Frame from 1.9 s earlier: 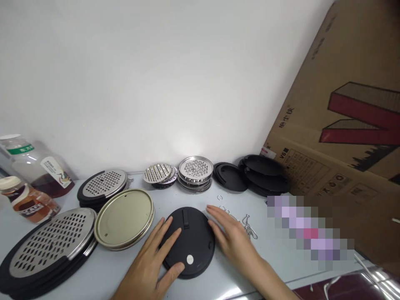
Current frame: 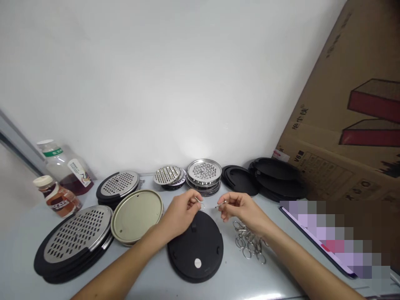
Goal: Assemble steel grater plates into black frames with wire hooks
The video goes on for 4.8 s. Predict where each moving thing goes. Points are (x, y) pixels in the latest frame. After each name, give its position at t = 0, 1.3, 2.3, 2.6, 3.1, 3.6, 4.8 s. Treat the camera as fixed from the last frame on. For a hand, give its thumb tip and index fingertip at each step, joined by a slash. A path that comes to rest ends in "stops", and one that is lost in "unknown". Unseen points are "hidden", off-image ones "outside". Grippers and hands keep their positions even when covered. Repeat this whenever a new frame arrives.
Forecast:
small open wire ring: (202, 204) (195, 218) (197, 228) (197, 226) (194, 226) (193, 222) (192, 209)
wire hook: (220, 206) (199, 217) (200, 229) (200, 227) (198, 227) (197, 225) (196, 208)
left hand: (199, 203)/(204, 203) (194, 221)/(199, 214) (200, 230)/(203, 228) (197, 227)/(200, 224) (196, 227)/(198, 223) (191, 218)/(194, 216) (188, 209)/(193, 209)
right hand: (221, 207)/(219, 204) (201, 216)/(199, 217) (200, 230)/(203, 241) (201, 228)/(201, 236) (199, 228)/(201, 243) (200, 227)/(197, 234) (201, 210)/(195, 209)

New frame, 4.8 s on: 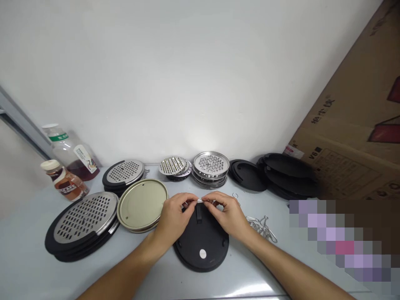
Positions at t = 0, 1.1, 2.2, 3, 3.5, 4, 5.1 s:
black-framed steel grater assembly: (201, 238) (201, 238) (201, 238) (201, 238) (206, 240) (205, 241) (73, 194)
small open wire ring: (198, 202) (196, 202) (199, 203) (202, 203) (207, 204) (214, 208) hidden
wire hook: (202, 201) (199, 202) (201, 203) (206, 202) (212, 203) (219, 204) hidden
left hand: (194, 201)/(199, 201) (190, 210)/(201, 203) (192, 210)/(206, 206) (196, 213)/(204, 200) (205, 296)/(211, 231) (186, 258)/(211, 236) (55, 182)/(53, 179)
right hand: (207, 203)/(201, 201) (206, 204)/(194, 204) (206, 205)/(196, 208) (213, 205)/(203, 198) (219, 201)/(210, 200) (223, 200)/(219, 198) (206, 213)/(203, 215)

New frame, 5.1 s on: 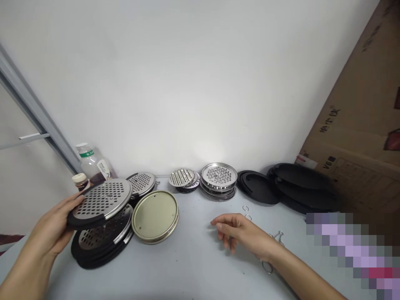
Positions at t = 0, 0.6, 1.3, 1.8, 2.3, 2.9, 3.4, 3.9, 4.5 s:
black-framed steel grater assembly: (100, 203) (102, 218) stops
pale gold metal plate: (155, 214) (155, 214) (155, 214) (182, 229) (214, 247) stops
small spiked steel disc: (182, 177) (182, 177) (182, 177) (182, 177) (182, 177) (182, 177) (186, 175) (196, 184) (212, 236)
left hand: (85, 192)/(84, 190) (86, 213)/(85, 212) (151, 192)/(154, 191) unknown

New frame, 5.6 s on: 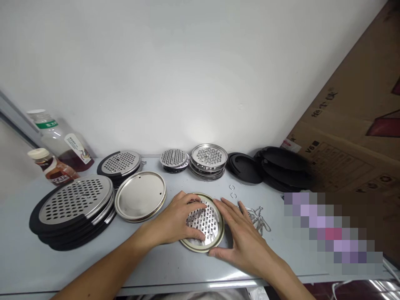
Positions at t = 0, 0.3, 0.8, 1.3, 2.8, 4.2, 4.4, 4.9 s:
perforated steel grater lid: (209, 155) (209, 155) (209, 155) (209, 155) (209, 154) (220, 196) (203, 220) (199, 219)
left hand: (205, 243)/(209, 209) (205, 243)/(209, 210) (199, 244)/(203, 204) (189, 253)/(192, 219) (190, 254)/(192, 219) (194, 263)/(178, 195) (190, 255)/(176, 193) (187, 248)/(186, 205)
right hand: (211, 253)/(214, 200) (212, 254)/(213, 202) (212, 256)/(216, 200) (230, 217)/(228, 203) (224, 166)/(216, 165) (249, 192)/(244, 187) (229, 206)/(223, 204) (224, 210)/(219, 203)

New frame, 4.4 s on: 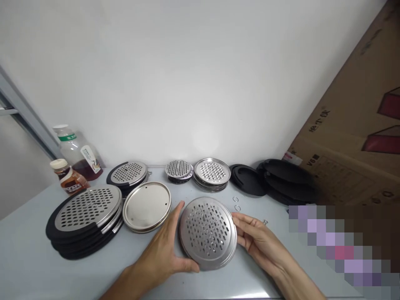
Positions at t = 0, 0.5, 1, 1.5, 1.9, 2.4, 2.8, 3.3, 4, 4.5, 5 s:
black plastic frame: (249, 180) (249, 180) (249, 180) (249, 180) (249, 180) (249, 180) (248, 179) (254, 169) (252, 204) (234, 223) (231, 227)
left hand: (195, 269)/(181, 204) (192, 261)/(191, 216) (190, 255)/(192, 218) (192, 259)/(192, 218) (189, 260)/(192, 218) (187, 256)/(192, 218) (186, 256)/(193, 219) (186, 257)/(193, 220) (183, 258)/(189, 222) (185, 256)/(188, 221) (186, 255)/(190, 219)
right hand: (233, 218)/(227, 215) (228, 222)/(223, 215) (219, 253)/(219, 219) (217, 264)/(215, 220) (218, 268)/(216, 220) (250, 205)/(246, 196) (245, 169)/(235, 168) (260, 163)/(256, 148) (261, 191)/(258, 182) (238, 203)/(233, 199) (227, 250)/(222, 203)

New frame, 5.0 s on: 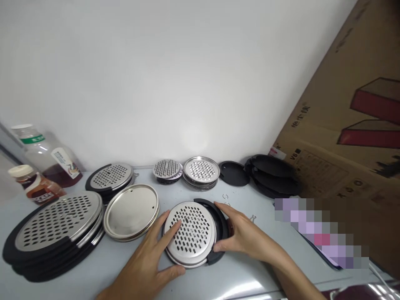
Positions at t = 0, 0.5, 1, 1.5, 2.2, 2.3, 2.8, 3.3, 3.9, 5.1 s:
pale gold metal plate: hidden hidden hidden hidden hidden hidden (192, 234) (193, 193) (196, 235) hidden
perforated steel grater lid: (190, 232) (190, 230) (191, 227) (193, 226) (193, 227) (193, 226) (193, 218) (194, 221) (195, 224) (191, 232)
black plastic frame: (219, 228) (218, 228) (217, 226) (216, 226) (216, 227) (216, 229) (203, 230) (194, 227) (200, 233) (217, 232)
left hand: (174, 261)/(177, 222) (175, 255)/(177, 216) (178, 251)/(176, 211) (182, 252)/(177, 213) (184, 250)/(177, 214) (184, 250)/(176, 214) (178, 245)/(165, 206) (173, 235)/(166, 206) (171, 233)/(167, 206) (179, 258)/(180, 220)
right hand: (215, 251)/(210, 202) (219, 257)/(206, 202) (214, 254)/(203, 203) (213, 254)/(203, 202) (211, 262)/(204, 204) (209, 269)/(204, 210) (212, 246)/(203, 222) (214, 214)/(209, 201) (220, 242)/(211, 227) (218, 258)/(204, 202)

